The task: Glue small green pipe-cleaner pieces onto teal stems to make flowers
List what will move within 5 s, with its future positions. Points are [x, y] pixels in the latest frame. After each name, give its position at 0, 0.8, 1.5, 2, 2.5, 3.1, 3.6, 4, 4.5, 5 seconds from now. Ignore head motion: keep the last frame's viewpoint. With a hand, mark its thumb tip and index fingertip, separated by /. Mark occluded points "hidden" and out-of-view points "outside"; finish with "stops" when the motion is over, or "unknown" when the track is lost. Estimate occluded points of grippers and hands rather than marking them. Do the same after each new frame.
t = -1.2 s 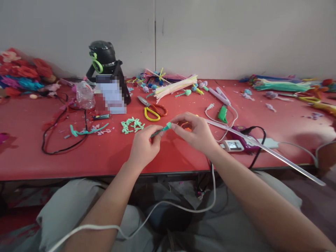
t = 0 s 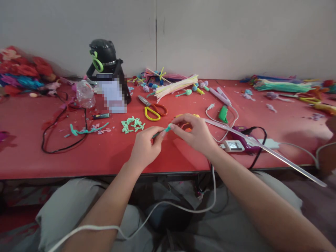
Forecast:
teal stem with green flower head: [168, 128] [158, 124] [156, 124] [156, 124] [156, 124] [162, 125] [170, 129] [181, 134] [180, 133] [151, 116]
yellow hot glue gun: [190, 118] [187, 118] [184, 124] [184, 124] [184, 124] [191, 115] stops
left hand: [164, 132]/[167, 133] [153, 125]/[154, 135] [151, 126]/[152, 135] [151, 126]/[152, 135] [152, 126]/[153, 135] [158, 128]/[160, 136] [170, 133]/[170, 141] [178, 138]/[180, 145] [176, 137]/[178, 147] [152, 119]/[155, 127]
right hand: [171, 125]/[173, 126] [181, 125]/[185, 126] [176, 133]/[177, 133] [177, 133]/[180, 134] [177, 134]/[178, 132] [182, 122]/[183, 123] [185, 128]/[198, 131] [164, 140]/[172, 140] [140, 130]/[140, 131] [149, 125]/[150, 125]

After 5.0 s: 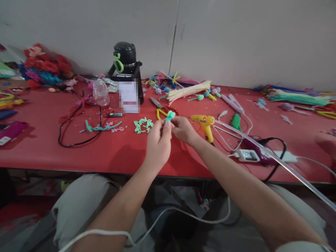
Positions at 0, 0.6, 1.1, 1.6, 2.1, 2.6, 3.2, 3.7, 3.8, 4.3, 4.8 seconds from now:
teal stem with green flower head: [170, 117] [176, 125] [175, 123] [178, 125] [182, 126] [185, 128] [185, 129] [183, 127] [184, 127] [183, 129] [185, 132]
small green pipe-cleaner piece: hidden [180, 133] [180, 131] [182, 132] [189, 126] [189, 127] [189, 127] hidden hidden hidden hidden
left hand: [171, 120]/[173, 129] [178, 127]/[176, 138] [178, 126]/[174, 138] [184, 129]/[177, 140] [180, 129]/[178, 139] [182, 131]/[179, 141] [183, 131]/[180, 141] [182, 129]/[180, 139] [182, 129]/[180, 139] [181, 130]/[179, 141] [183, 132]/[178, 144]
right hand: [164, 126]/[165, 126] [180, 133]/[181, 132] [183, 129]/[182, 133] [182, 132]/[182, 139] [192, 124]/[192, 129] [190, 124]/[190, 129] [189, 125]/[190, 129] [190, 127]/[190, 130] [190, 127]/[190, 130] [193, 127]/[191, 130] [192, 133]/[191, 136]

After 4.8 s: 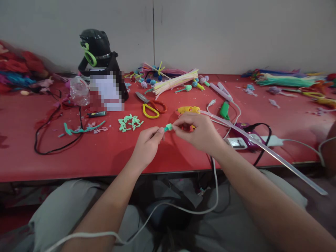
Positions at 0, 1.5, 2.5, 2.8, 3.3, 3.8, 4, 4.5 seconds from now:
left hand: [165, 128]/[161, 142] [166, 130]/[162, 143] [167, 131]/[163, 140] [167, 133]/[166, 140] stops
right hand: [175, 128]/[174, 132] [169, 133]/[167, 128] [172, 124]/[169, 130] [167, 129]/[168, 132] [166, 130]/[168, 132] [166, 131]/[167, 132] [167, 128]/[167, 131] [165, 132]/[167, 134]

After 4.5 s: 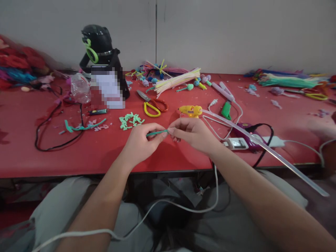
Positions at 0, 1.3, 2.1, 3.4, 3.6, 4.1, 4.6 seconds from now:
left hand: [167, 133]/[168, 136] [164, 129]/[164, 133] [165, 129]/[165, 132] [162, 127]/[161, 130] [162, 127]/[160, 130] [163, 127]/[162, 131] [161, 124]/[160, 129]
right hand: [167, 130]/[169, 133] [170, 123]/[168, 129] [170, 126]/[172, 127] [168, 130]/[169, 126] [168, 125]/[169, 129] [169, 124]/[169, 128] [169, 125]/[170, 126]

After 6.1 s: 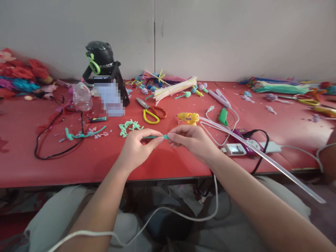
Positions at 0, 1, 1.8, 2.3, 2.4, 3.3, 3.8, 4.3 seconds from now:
teal stem with green flower head: [166, 137] [167, 134] [166, 135] [165, 135] [165, 136] [168, 136] [171, 136] [168, 143]
left hand: [163, 137]/[163, 139] [161, 135]/[162, 136] [161, 135]/[163, 136] [163, 136]/[164, 138] [163, 136]/[164, 138] [163, 136]/[163, 138] [167, 141]/[169, 142] [166, 145]/[173, 145]
right hand: [168, 135]/[168, 137] [165, 139]/[166, 134] [168, 133]/[168, 135] [165, 137]/[167, 137] [166, 135]/[168, 138] [167, 139]/[166, 130] [167, 139]/[166, 136] [167, 145]/[162, 143]

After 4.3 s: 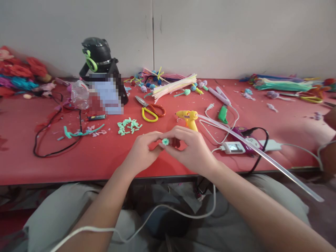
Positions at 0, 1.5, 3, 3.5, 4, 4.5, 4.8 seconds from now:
teal stem with green flower head: [165, 141] [168, 145] [157, 126] [157, 121] [158, 123] [152, 123] [156, 130]
left hand: [164, 144]/[170, 143] [161, 145]/[167, 149] [160, 132]/[162, 139] [155, 128]/[143, 140] [157, 128]/[150, 142] [150, 131]/[148, 138] [152, 135]/[151, 143]
right hand: [164, 143]/[159, 141] [167, 144]/[164, 147] [165, 141]/[170, 146] [163, 138]/[156, 130] [171, 130]/[181, 144] [187, 132]/[199, 135] [180, 126]/[185, 129]

